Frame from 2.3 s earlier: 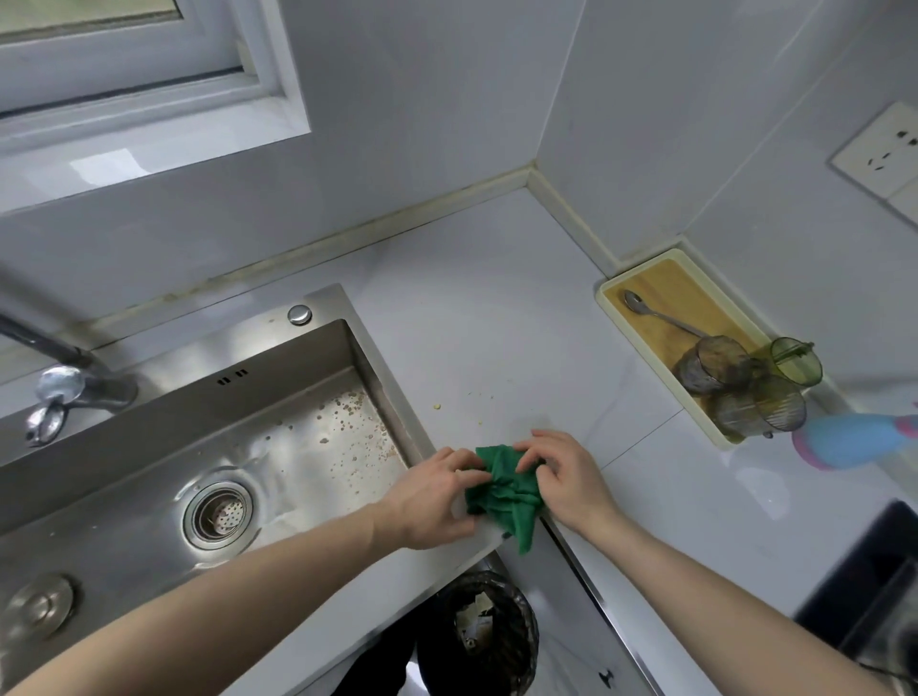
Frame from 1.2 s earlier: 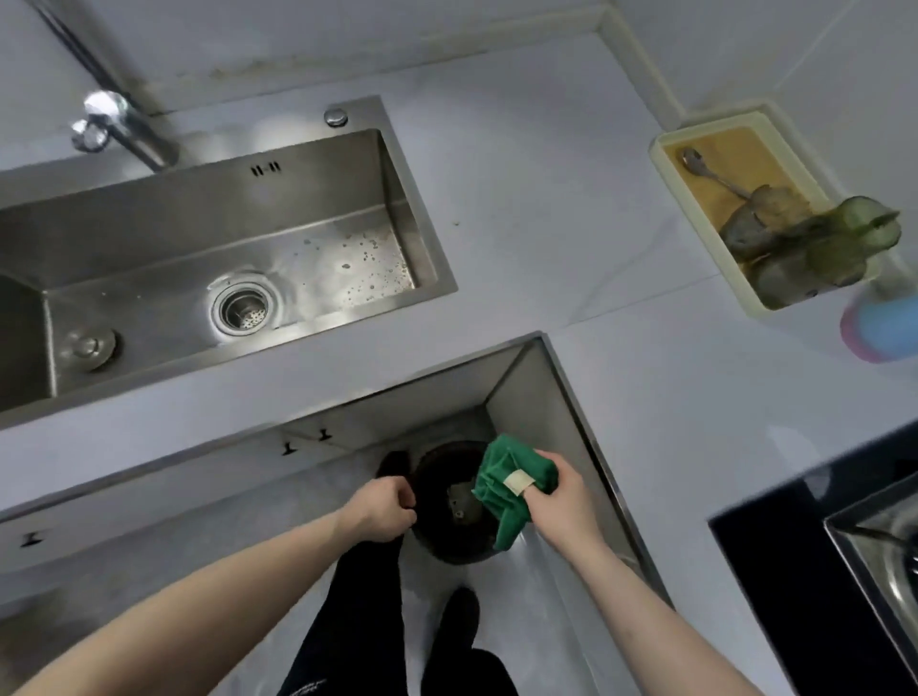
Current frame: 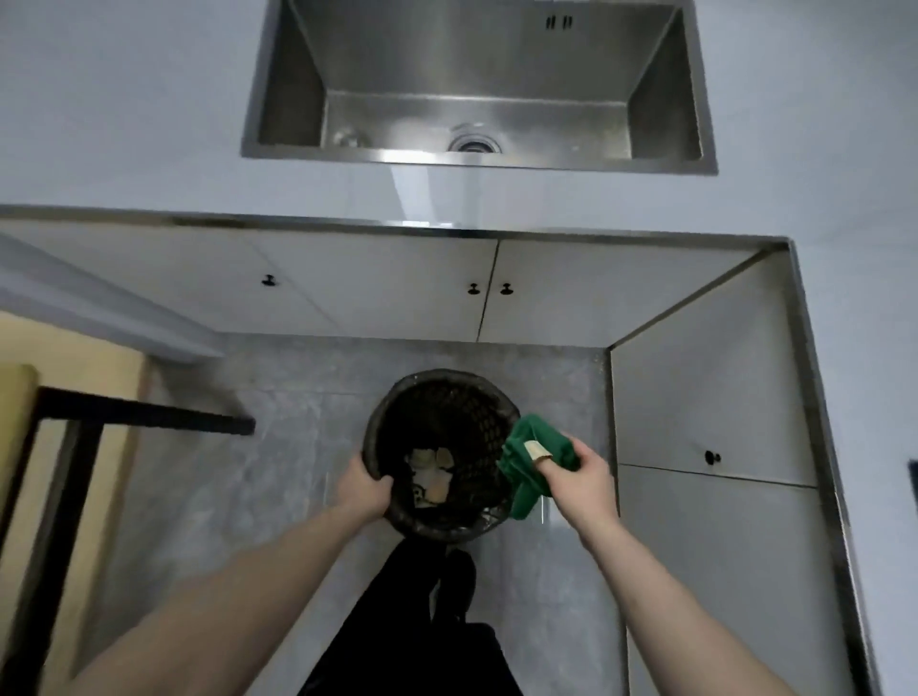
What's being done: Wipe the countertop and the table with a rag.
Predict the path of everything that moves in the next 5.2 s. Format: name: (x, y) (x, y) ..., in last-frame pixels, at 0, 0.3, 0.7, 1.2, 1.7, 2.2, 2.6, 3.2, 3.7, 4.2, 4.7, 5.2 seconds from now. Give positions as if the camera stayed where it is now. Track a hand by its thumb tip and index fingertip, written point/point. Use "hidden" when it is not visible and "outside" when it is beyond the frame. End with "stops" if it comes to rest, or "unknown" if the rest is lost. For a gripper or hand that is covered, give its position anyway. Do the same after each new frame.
green rag: (532, 458) (380, 480) (130, 489) outside outside outside outside outside outside outside outside outside
black lined trash bin: (443, 455) (315, 532) (168, 583) (118, 584) (131, 548) (123, 563) (117, 560) (117, 575) (106, 583) (108, 588) (107, 583) (118, 561)
left hand: (393, 477)/(376, 458) (228, 582)/(224, 562) (57, 654)/(60, 619) (32, 650)/(50, 644) (67, 632)/(64, 630) (46, 651)/(60, 642) (49, 654)/(49, 651) (42, 658)/(47, 655) (41, 677)/(37, 675) (34, 680)/(37, 680) (34, 676)/(40, 673) (53, 656)/(52, 652)
right hand: (531, 453)/(542, 437) (385, 478)/(393, 455) (124, 491)/(142, 461) outside outside outside outside outside outside outside outside outside

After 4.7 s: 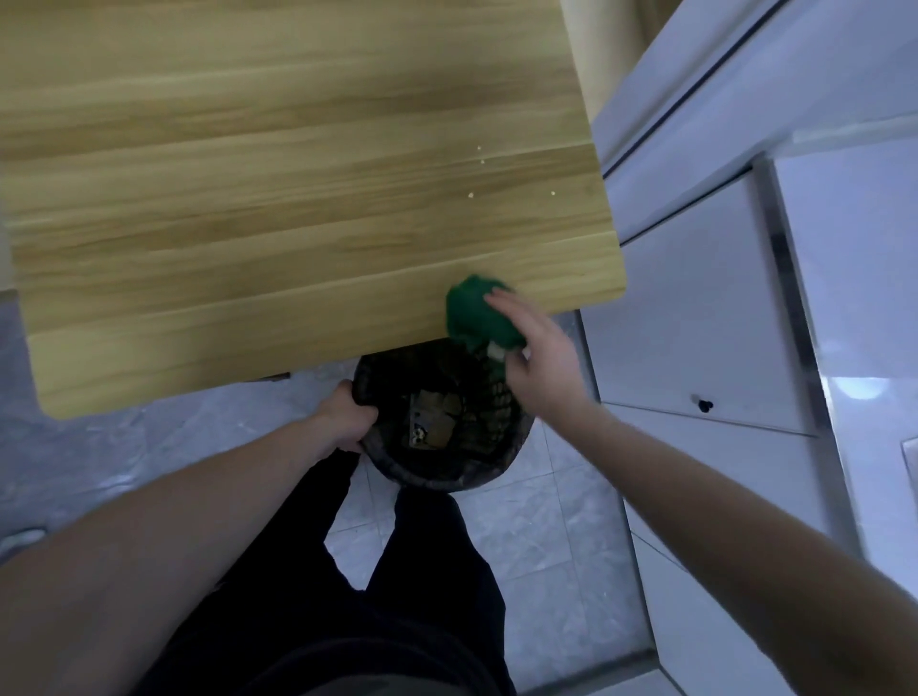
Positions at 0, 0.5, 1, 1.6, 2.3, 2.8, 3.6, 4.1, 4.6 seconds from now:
green rag: (480, 314) (515, 132) (453, 329) (570, 168) (402, 354) (523, 443) outside outside outside
black lined trash bin: (442, 413) (453, 403) (456, 414) (450, 399) (409, 426) (463, 448) (705, 430) (707, 396) (703, 400)
left hand: (378, 414)/(365, 396) (385, 407)/(380, 393) (395, 407)/(382, 392) (386, 405)/(376, 389) (347, 414)/(339, 398) (408, 422)/(407, 406) (661, 376)/(654, 355) (688, 333)/(681, 321) (684, 333)/(684, 323)
right hand: (521, 350)/(493, 298) (523, 155)/(525, 116) (490, 361)/(445, 325) (576, 195)/(581, 153) (444, 385)/(392, 351) (538, 488)/(536, 431) outside outside (892, 407)/outside

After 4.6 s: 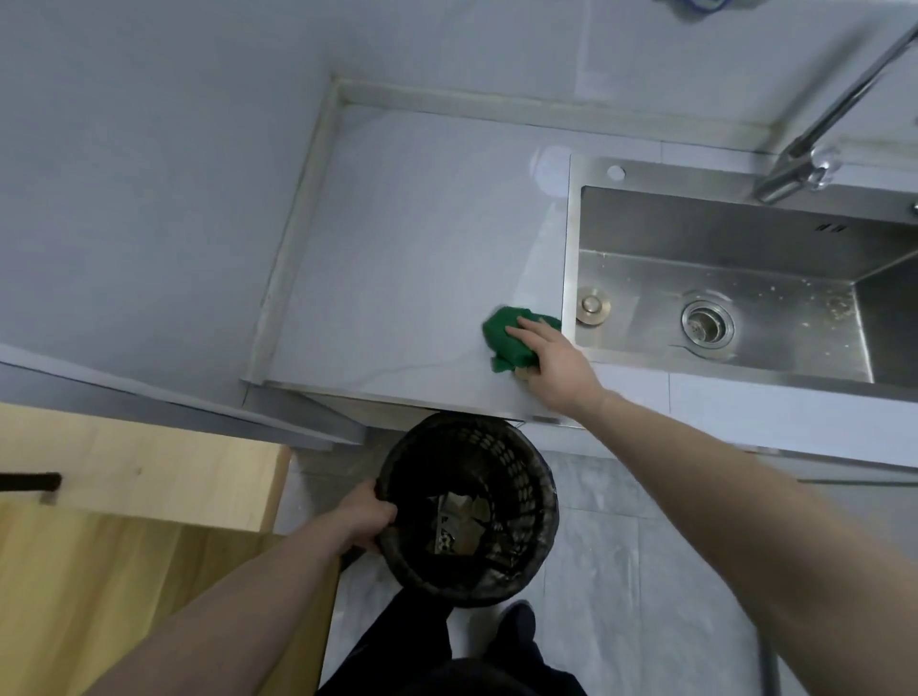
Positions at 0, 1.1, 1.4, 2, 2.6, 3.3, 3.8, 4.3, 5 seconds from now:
green rag: (514, 336) (473, 465) (640, 481) (845, 390) (697, 465) (741, 457) outside outside outside
black lined trash bin: (468, 508) (482, 519) (541, 523) (667, 539) (665, 541) (668, 547) (853, 575) outside outside
left hand: (393, 516)/(392, 491) (412, 509)/(418, 486) (472, 514)/(474, 495) (593, 553)/(592, 534) (590, 546)/(591, 521) (596, 552)/(594, 527) (776, 553)/(766, 535) outside/(897, 550) outside
right hand: (520, 372)/(511, 331) (499, 500)/(476, 455) (668, 527)/(652, 469) (862, 418)/(859, 379) (723, 495)/(685, 455) (762, 494)/(735, 450) outside outside outside

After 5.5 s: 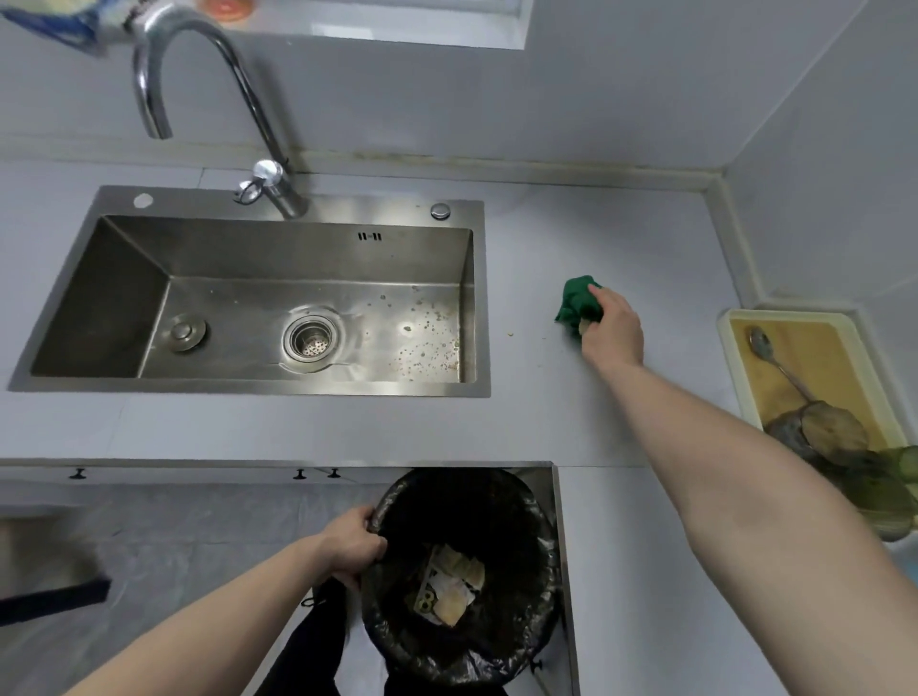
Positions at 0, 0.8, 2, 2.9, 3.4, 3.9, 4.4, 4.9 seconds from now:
green rag: (579, 304) (494, 435) (530, 456) outside outside outside outside outside
black lined trash bin: (462, 577) (464, 574) (462, 575) outside outside outside outside outside
left hand: (380, 552)/(386, 530) (383, 543)/(390, 524) (385, 540)/(395, 519) (366, 628)/(382, 608) outside outside outside outside
right hand: (595, 328)/(591, 292) (528, 463)/(488, 429) (546, 494)/(529, 448) outside outside unknown

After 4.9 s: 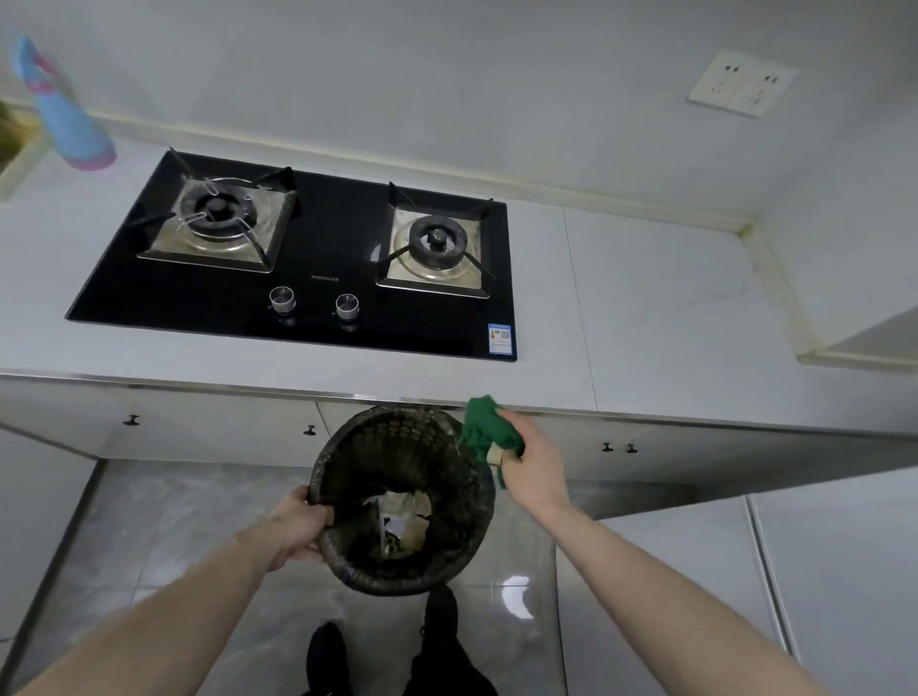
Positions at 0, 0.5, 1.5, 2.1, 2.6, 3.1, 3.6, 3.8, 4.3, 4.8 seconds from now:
green rag: (488, 432) (537, 397) (343, 510) (254, 557) outside outside hidden hidden hidden hidden
black lined trash bin: (402, 498) (423, 497) (336, 557) (290, 593) (290, 593) (290, 593) hidden hidden hidden hidden
left hand: (330, 523)/(329, 502) (353, 540)/(352, 519) (304, 596)/(298, 591) (188, 644)/(185, 623) outside outside unknown
right hand: (511, 453)/(497, 413) (548, 418)/(540, 392) (358, 512)/(340, 496) (269, 559)/(252, 540) outside outside unknown

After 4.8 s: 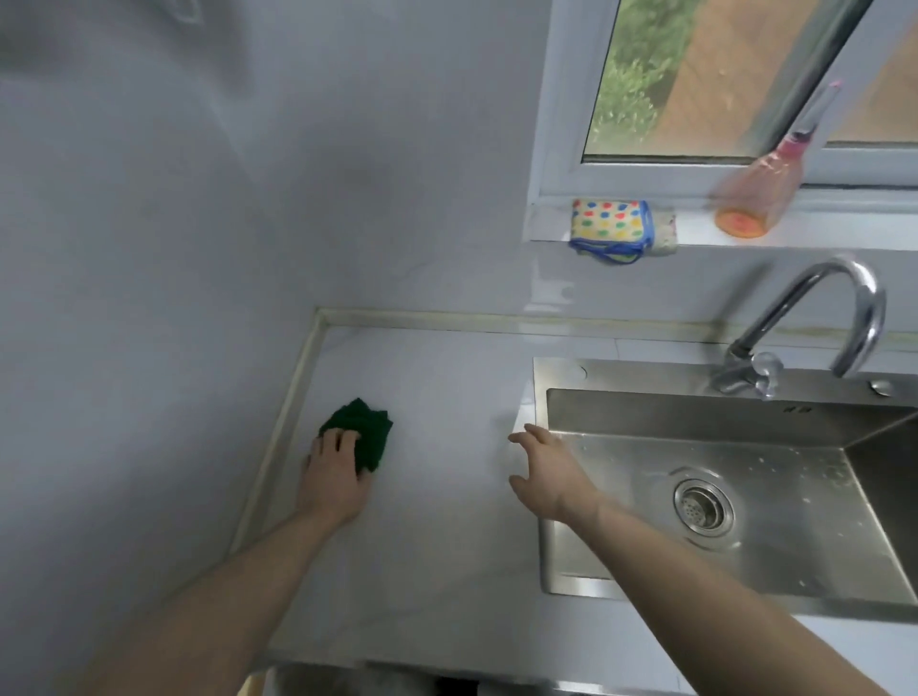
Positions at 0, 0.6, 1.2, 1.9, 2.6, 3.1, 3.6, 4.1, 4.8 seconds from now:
green rag: (359, 432) (347, 373) (505, 373) (420, 384) (353, 437) (471, 492) (408, 499) (351, 552) (551, 525)
left hand: (366, 471)/(354, 439) (376, 384)/(351, 357) (516, 392)/(516, 365) (438, 405)/(426, 371) (365, 458)/(355, 422) (487, 526)/(483, 480) (395, 532)/(407, 493) (370, 586)/(361, 540) (554, 556)/(560, 506)
right hand: (516, 473)/(513, 434) (503, 459)/(521, 407) (566, 459)/(585, 413) (499, 465)/(532, 422) (520, 516)/(531, 465) (545, 514)/(527, 463) (561, 543)/(547, 498) (573, 605)/(565, 543) (680, 638)/(676, 576)

